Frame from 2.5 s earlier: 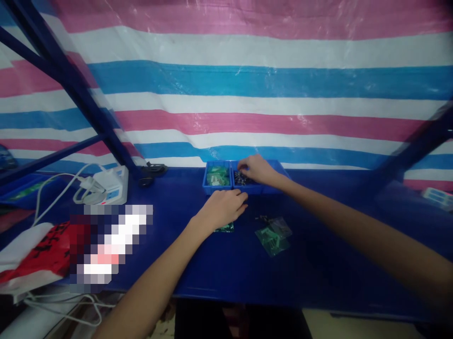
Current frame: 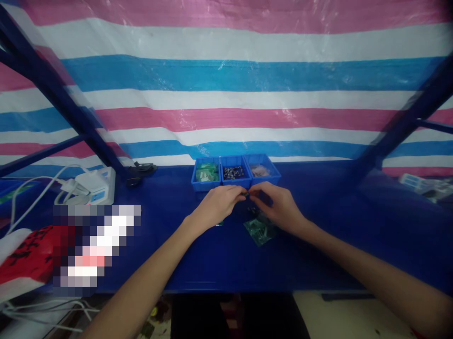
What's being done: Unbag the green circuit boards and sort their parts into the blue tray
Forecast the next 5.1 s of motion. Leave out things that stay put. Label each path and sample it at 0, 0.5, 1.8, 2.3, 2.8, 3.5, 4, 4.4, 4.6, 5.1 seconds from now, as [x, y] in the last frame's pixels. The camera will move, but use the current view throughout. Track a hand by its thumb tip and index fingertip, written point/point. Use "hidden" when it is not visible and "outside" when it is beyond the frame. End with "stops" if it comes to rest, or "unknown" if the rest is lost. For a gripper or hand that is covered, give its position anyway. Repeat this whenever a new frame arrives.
left hand: [244, 197]/[248, 194] [247, 197]/[249, 193] [234, 195]/[232, 193] [246, 214]/[241, 209] [245, 212]/[241, 209] [246, 208]/[243, 203] [245, 200]/[243, 195] [249, 202]/[247, 197] [249, 203]/[245, 199] [250, 203]/[248, 196]
right hand: [253, 197]/[249, 196] [251, 197]/[248, 198] [240, 165]/[233, 162] [252, 210]/[249, 208] [251, 212]/[247, 211] [251, 203]/[248, 205] [251, 199]/[251, 202] [252, 200]/[251, 200] [251, 202]/[249, 204] [252, 198]/[252, 205]

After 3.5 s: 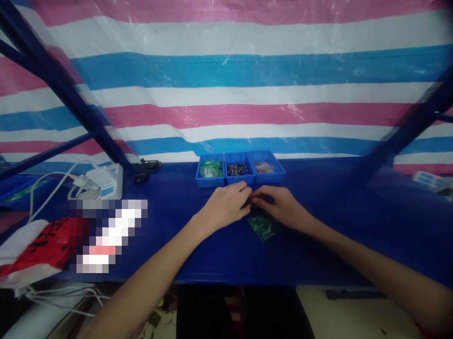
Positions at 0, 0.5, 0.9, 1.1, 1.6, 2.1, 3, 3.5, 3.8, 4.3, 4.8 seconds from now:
green circuit board in bag: [219, 215] [219, 215] [219, 215] [219, 215] [219, 215] [219, 215] [219, 215] [219, 215] [219, 215] [216, 208] [229, 209]
small black component: [251, 201] [252, 196] [254, 195] [253, 196] [253, 195] [254, 194] [254, 192] [248, 190] [232, 163] hidden hidden
left hand: [249, 204]/[247, 199] [248, 196]/[246, 191] [253, 198]/[251, 193] [252, 199]/[248, 195] [253, 199]/[252, 192] [255, 191]/[250, 199] [253, 193]/[257, 191] [238, 195]/[240, 187] [230, 201]/[229, 196] [221, 218]/[218, 205] [235, 205]/[231, 204]
right hand: [254, 199]/[251, 201] [255, 195]/[254, 198] [255, 196]/[254, 196] [255, 197]/[253, 200] [255, 194]/[256, 201] [256, 196]/[254, 194] [256, 191]/[255, 196] [251, 189]/[250, 191] [236, 163]/[233, 164] [242, 206]/[242, 211] [244, 209]/[238, 207]

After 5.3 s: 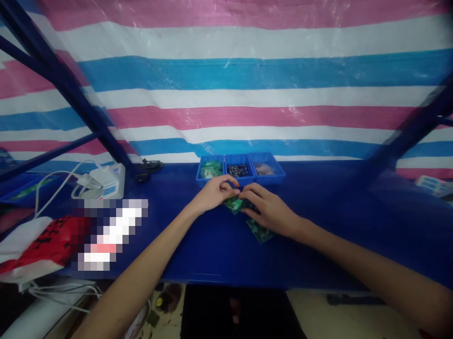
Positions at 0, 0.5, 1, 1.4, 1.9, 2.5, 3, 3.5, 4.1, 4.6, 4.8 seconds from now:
green circuit board in bag: [234, 203] [241, 193] [244, 186] [250, 187] [237, 174] [208, 170] [212, 168] stops
green circuit board in bag: [260, 231] [260, 231] [260, 231] [260, 231] [260, 231] [260, 231] [260, 231] [262, 226] [249, 221] [250, 198] [249, 194]
left hand: [242, 192]/[239, 189] [243, 183]/[241, 196] [250, 194]/[231, 198] [249, 203]/[250, 180] [232, 181]/[236, 168] [201, 173]/[204, 172] [209, 170]/[209, 168] [268, 236]/[253, 218] [252, 227]/[244, 214] [245, 185]/[248, 189] [242, 184]/[246, 188]
right hand: [246, 208]/[238, 201] [250, 194]/[248, 195] [252, 186]/[257, 194] [251, 188]/[255, 195] [248, 177]/[245, 176] [206, 168]/[206, 170] [232, 179]/[224, 180] [264, 211]/[261, 207] [263, 212]/[255, 204] [261, 202]/[253, 195] [260, 200]/[254, 195]

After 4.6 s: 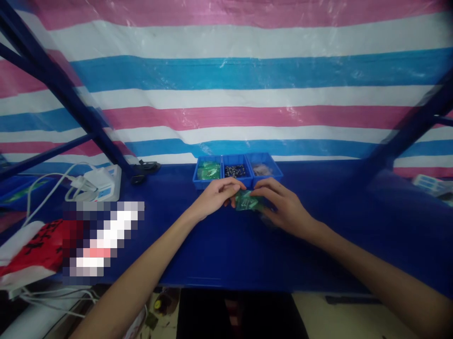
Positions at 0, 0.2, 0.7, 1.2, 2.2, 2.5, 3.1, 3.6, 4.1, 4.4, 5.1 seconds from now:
green circuit board in bag: [247, 201] [246, 197] [252, 190] [254, 191] [253, 191] [233, 170] [211, 167] stops
left hand: [242, 187]/[245, 190] [239, 185]/[243, 189] [239, 192]/[245, 183] [246, 203]/[251, 185] [251, 204]/[254, 184] [227, 180]/[225, 163] [213, 172]/[213, 163] [237, 196]/[240, 193] [243, 203]/[238, 201] [243, 198]/[239, 198] [241, 196]/[246, 189]
right hand: [258, 204]/[250, 197] [257, 202]/[251, 197] [256, 195]/[254, 189] [252, 199]/[250, 183] [261, 187]/[258, 183] [241, 165]/[239, 165] [227, 160]/[225, 162] [247, 207]/[248, 208] [245, 196]/[243, 199] [247, 194]/[242, 196] [244, 191]/[245, 196]

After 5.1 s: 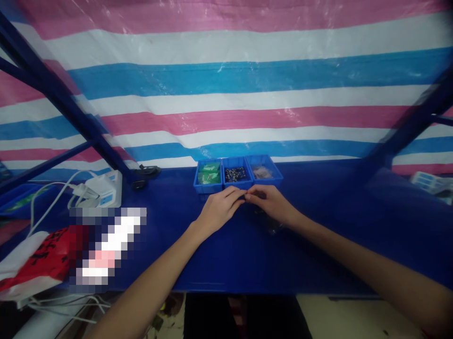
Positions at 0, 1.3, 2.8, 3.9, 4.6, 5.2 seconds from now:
small black component: [245, 196] [245, 196] [234, 170] hidden hidden hidden
left hand: [243, 200]/[247, 193] [243, 197]/[247, 195] [237, 205]/[235, 202] [246, 210]/[243, 207] [246, 202]/[246, 202] [244, 202]/[248, 200]
right hand: [245, 196]/[246, 200] [246, 195]/[247, 202] [238, 173]/[237, 176] [252, 205]/[248, 206] [252, 201]/[245, 200] [249, 202]/[252, 205]

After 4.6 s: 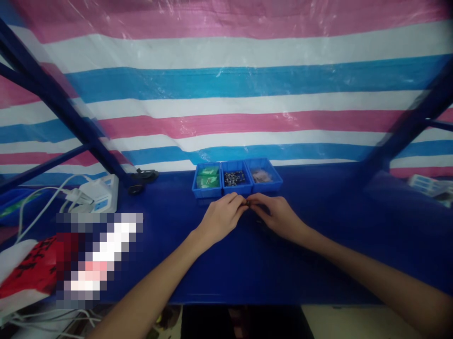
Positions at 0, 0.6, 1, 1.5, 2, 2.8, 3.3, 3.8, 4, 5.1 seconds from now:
small clear plastic bag: [272, 229] [272, 229] [272, 229] [272, 229] [272, 229] [273, 225] [257, 211] [251, 205] [251, 203] [252, 201]
left hand: [246, 206]/[246, 207] [244, 206]/[247, 204] [246, 205]/[247, 206] [241, 207]/[242, 213] [238, 215]/[233, 214] [251, 220]/[250, 215] [250, 215]/[254, 212] [244, 206]/[248, 204] [248, 210]/[250, 198] [248, 210]/[248, 198]
right hand: [252, 206]/[245, 205] [248, 206]/[252, 210] [252, 205]/[246, 202] [249, 207]/[247, 208] [242, 165]/[237, 165] [272, 229]/[274, 225] [256, 207]/[254, 207] [254, 208]/[252, 206] [258, 200]/[256, 203] [256, 199]/[258, 203]

